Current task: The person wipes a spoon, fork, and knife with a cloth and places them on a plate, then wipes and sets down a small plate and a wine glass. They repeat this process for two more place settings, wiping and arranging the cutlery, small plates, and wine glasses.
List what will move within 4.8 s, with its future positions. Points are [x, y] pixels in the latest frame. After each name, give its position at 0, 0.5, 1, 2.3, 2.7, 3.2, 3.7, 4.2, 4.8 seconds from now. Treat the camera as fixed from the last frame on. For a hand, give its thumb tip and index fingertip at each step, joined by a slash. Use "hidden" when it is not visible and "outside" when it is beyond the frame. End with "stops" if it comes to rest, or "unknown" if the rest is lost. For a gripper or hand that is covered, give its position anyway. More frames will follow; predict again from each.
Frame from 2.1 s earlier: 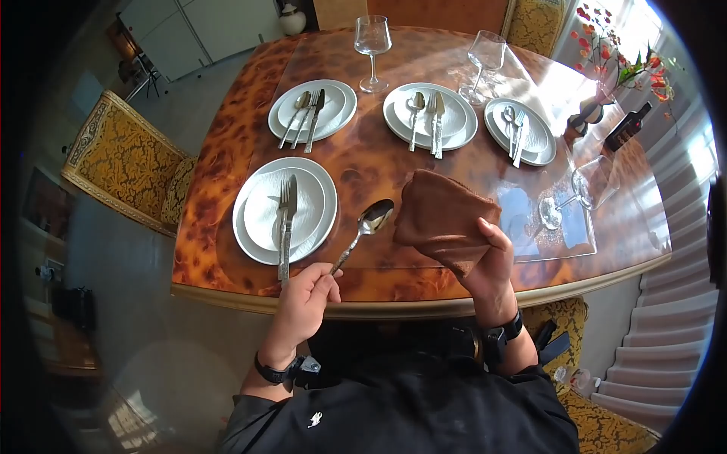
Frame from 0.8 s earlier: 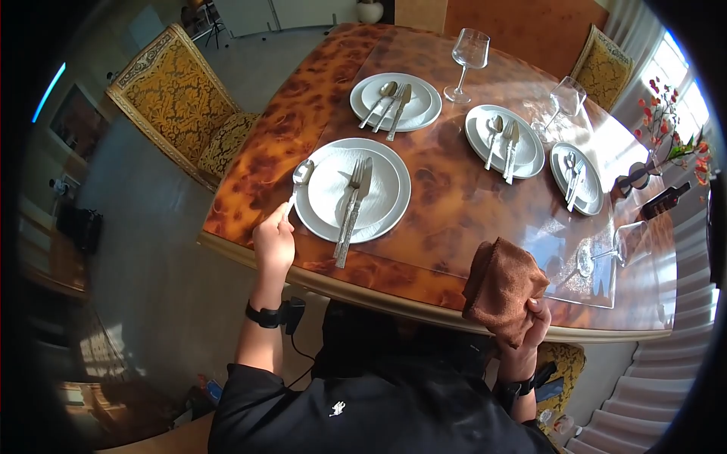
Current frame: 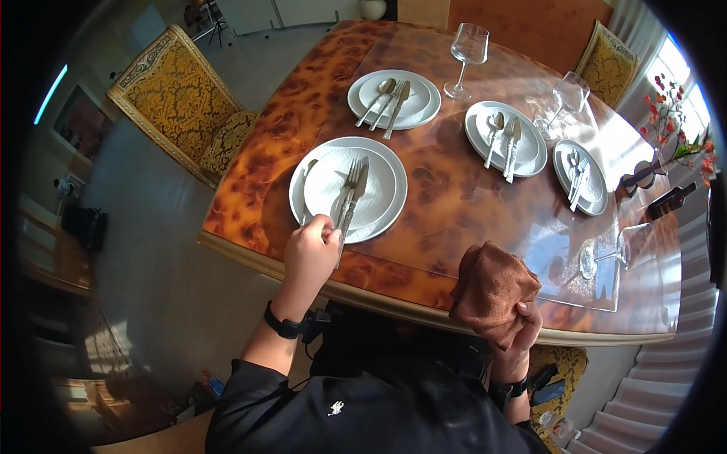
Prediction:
brown cloth: [493, 292] [487, 289] [476, 270] [544, 290] [523, 298] [524, 296] [517, 297] [517, 300] [475, 289]
silver fork: [345, 202] [350, 188] [445, 288] [288, 195] [281, 185] [290, 190] [299, 196] stops
silver table knife: [352, 207] [352, 207] [352, 207] [352, 207] [352, 207] [352, 207] [352, 207] [354, 204] [451, 260]
left hand: [336, 232]/[331, 226] [334, 233]/[340, 221] [411, 307]/[409, 316] [277, 234]/[280, 212] [272, 207]/[275, 195] [279, 211]/[282, 197] [290, 218]/[290, 206] [350, 243]/[340, 232] [415, 303]/[419, 300]
right hand: [521, 306]/[509, 274] [515, 302]/[498, 273] [502, 290]/[474, 264] [569, 316]/[562, 270] [548, 320]/[539, 283] [549, 317]/[539, 281] [543, 320]/[534, 282] [541, 322]/[531, 283] [497, 304]/[473, 276]

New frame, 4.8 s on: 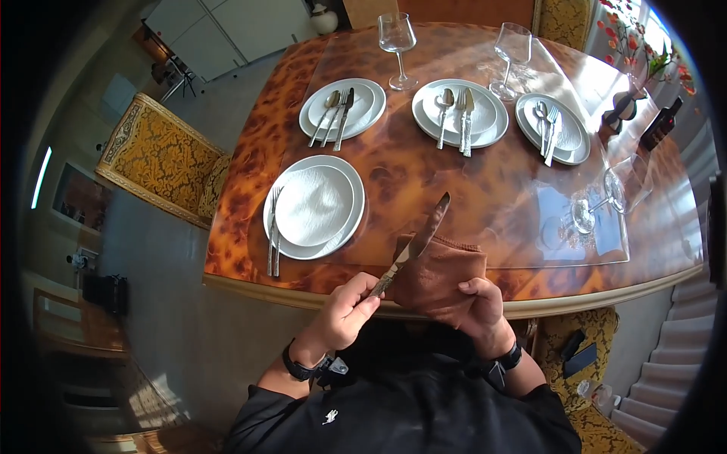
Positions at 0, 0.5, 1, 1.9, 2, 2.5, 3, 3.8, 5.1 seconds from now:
brown cloth: [441, 276] [490, 235] [442, 269] [459, 265] [457, 262] [454, 254] [450, 242] [460, 253] [482, 268]
silver table knife: [407, 252] [388, 255] [384, 275] [257, 206] [257, 206] [261, 202] [272, 193] [269, 198] [269, 198]
small white plate: [315, 205] [315, 205] [315, 205] [315, 205] [315, 205] [315, 205] [315, 205] [314, 205] [379, 218]
left hand: [375, 300]/[380, 298] [357, 295]/[367, 279] [334, 300]/[356, 281] [243, 233]/[244, 219] [244, 232]/[245, 220] [242, 222]/[245, 212] [253, 208]/[257, 200] [285, 233]/[275, 238] [342, 255]/[348, 233]
right hand: [466, 287]/[438, 262] [516, 257]/[489, 229] [478, 281]/[445, 250] [493, 287]/[475, 252] [491, 282]/[472, 250] [487, 273]/[470, 241] [485, 260]/[466, 229] [495, 272]/[475, 241] [512, 287]/[492, 255]

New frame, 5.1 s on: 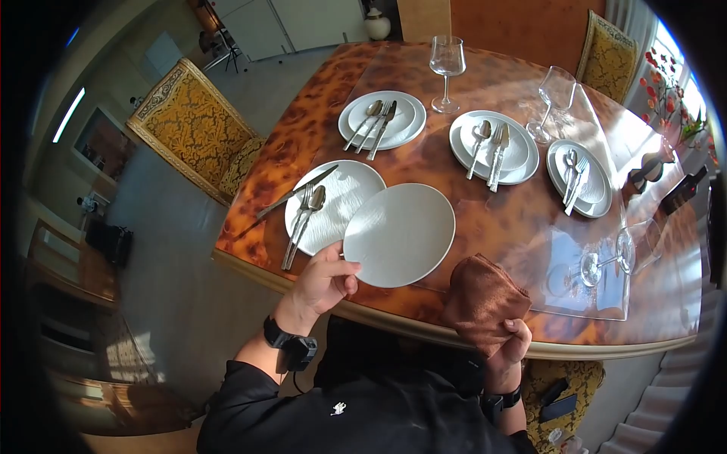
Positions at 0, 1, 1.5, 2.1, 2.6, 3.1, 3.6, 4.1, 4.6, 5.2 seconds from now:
brown cloth: [485, 301] [403, 291] [376, 259] [397, 293] [458, 340] [486, 341] [466, 335] [436, 332] [438, 332] [446, 336]
small white plate: [400, 235] [393, 267] [402, 295] [390, 259] [435, 240] [436, 233] stops
left hand: [358, 263]/[368, 243] [345, 251]/[379, 243] [344, 284]/[380, 261] [331, 247]/[368, 239] [388, 224]/[410, 222] [398, 240]/[409, 240] [308, 238]/[313, 235] [294, 243]/[290, 252] [295, 249]/[297, 258] [305, 262]/[306, 270]
right hand: [510, 324]/[497, 291] [402, 349]/[383, 311] [375, 317]/[356, 271] [391, 353]/[378, 310] [500, 351]/[480, 321] [528, 346]/[509, 319] [511, 341]/[493, 314] [483, 334]/[467, 308] [485, 331]/[466, 307] [494, 334]/[473, 311]

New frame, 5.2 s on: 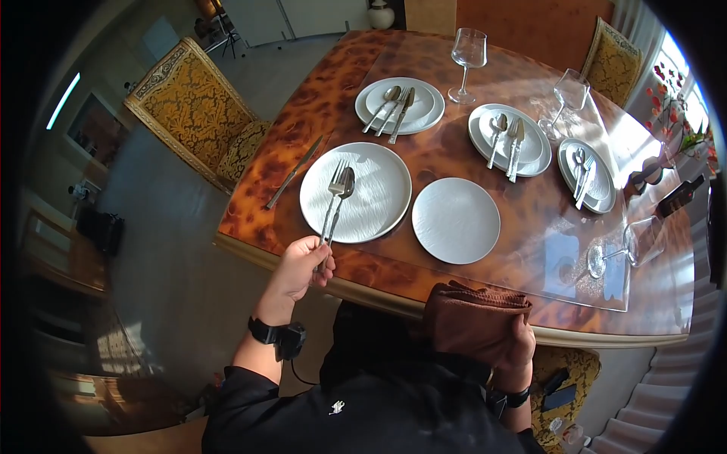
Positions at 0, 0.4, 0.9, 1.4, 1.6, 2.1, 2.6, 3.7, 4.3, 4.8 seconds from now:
brown cloth: [475, 321] [486, 327] [503, 330] [503, 328] [503, 327] [501, 324] hidden [479, 310] [462, 316] [451, 279]
silver spoon: [337, 211] [435, 231] [444, 233] [447, 237] [446, 237] [448, 238] [444, 232] stops
silver fork: [331, 207] [432, 227] stops
silver table knife: [293, 174] [293, 174] [293, 174] [293, 174] [293, 174] [293, 174] [293, 174] [293, 171] [296, 166] [474, 280]
left hand: [327, 246]/[328, 255] [419, 264]/[417, 274] [428, 260]/[428, 270] [431, 261]/[433, 271] [430, 259]/[432, 268] [436, 267]/[440, 271] [433, 258]/[437, 264] [280, 198]/[271, 195] [271, 196]/[272, 196] [417, 308]/[421, 312]
right hand: [523, 317]/[499, 296] [532, 327]/[511, 302] [545, 331]/[524, 307] [544, 329]/[523, 306] unknown

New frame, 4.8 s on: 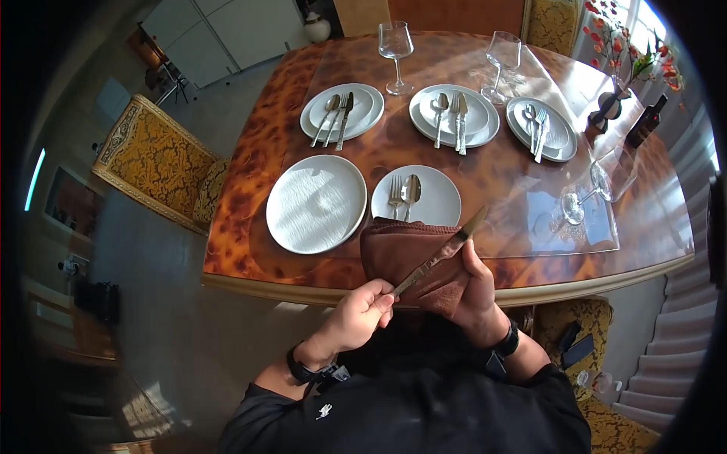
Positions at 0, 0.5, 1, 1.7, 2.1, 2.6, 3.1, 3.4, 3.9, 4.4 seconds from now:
brown cloth: [415, 261] [525, 218] [482, 253] [539, 260] [535, 264] [525, 269] [520, 274] [516, 275] [378, 200] [289, 231]
silver table knife: [437, 257] [418, 243] [454, 249] [433, 224] [431, 221] [428, 222] [423, 226] [420, 250] stops
left hand: [391, 296]/[396, 300] [370, 289]/[380, 271] [383, 288]/[410, 263] [424, 270]/[429, 269] [431, 267]/[434, 269] [423, 269]/[431, 269] [418, 276]/[429, 276] [414, 306]/[430, 315] [255, 254]/[256, 246] [256, 254]/[257, 238]
right hand: [470, 239]/[428, 238] [569, 228]/[537, 204] [523, 265]/[483, 239] [567, 282]/[554, 254] [563, 284]/[550, 257] [554, 287]/[540, 260] [551, 291]/[533, 263] [548, 289]/[532, 263] [394, 195]/[384, 172] [327, 253]/[291, 244]

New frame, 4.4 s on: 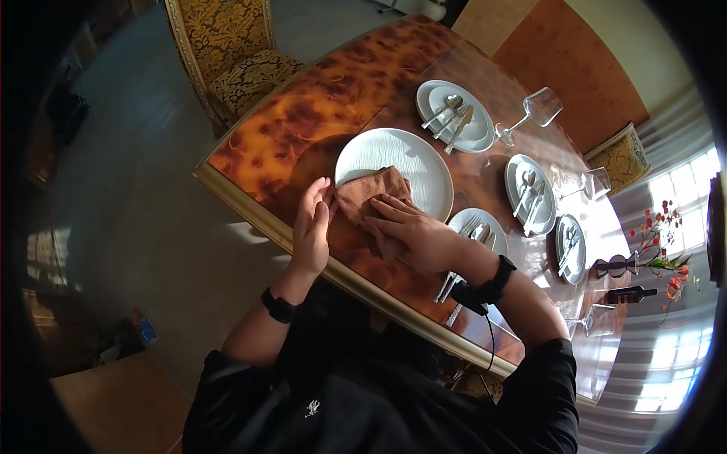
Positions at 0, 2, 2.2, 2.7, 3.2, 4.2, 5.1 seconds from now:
brown cloth: [373, 202] [383, 188] [454, 195] [549, 354] [505, 323] [508, 314] [448, 256]
silver spoon: [473, 252] [473, 252] [473, 252] [473, 252] [473, 252] [463, 243] [389, 190]
silver fork: [461, 244] [461, 244] [461, 244] [461, 244] [461, 244] [452, 236] [381, 183]
silver table knife: [457, 311] [457, 311] [457, 311] [457, 311] [457, 311] [469, 260] [399, 205]
small white plate: [477, 238] [477, 238] [477, 238] [477, 238] [474, 251] [469, 228] [405, 183]
left hand: [320, 201]/[322, 179] [327, 203]/[326, 188] [328, 203]/[324, 189] [428, 256]/[430, 257] [452, 255]/[448, 254] [426, 226]/[420, 218] [351, 177]/[346, 172]
right hand: [398, 251]/[369, 218] [399, 193]/[388, 187] [494, 211]/[460, 180] [575, 349]/[559, 319] [524, 314]/[512, 293] [527, 302]/[511, 269] [464, 241]/[451, 211]

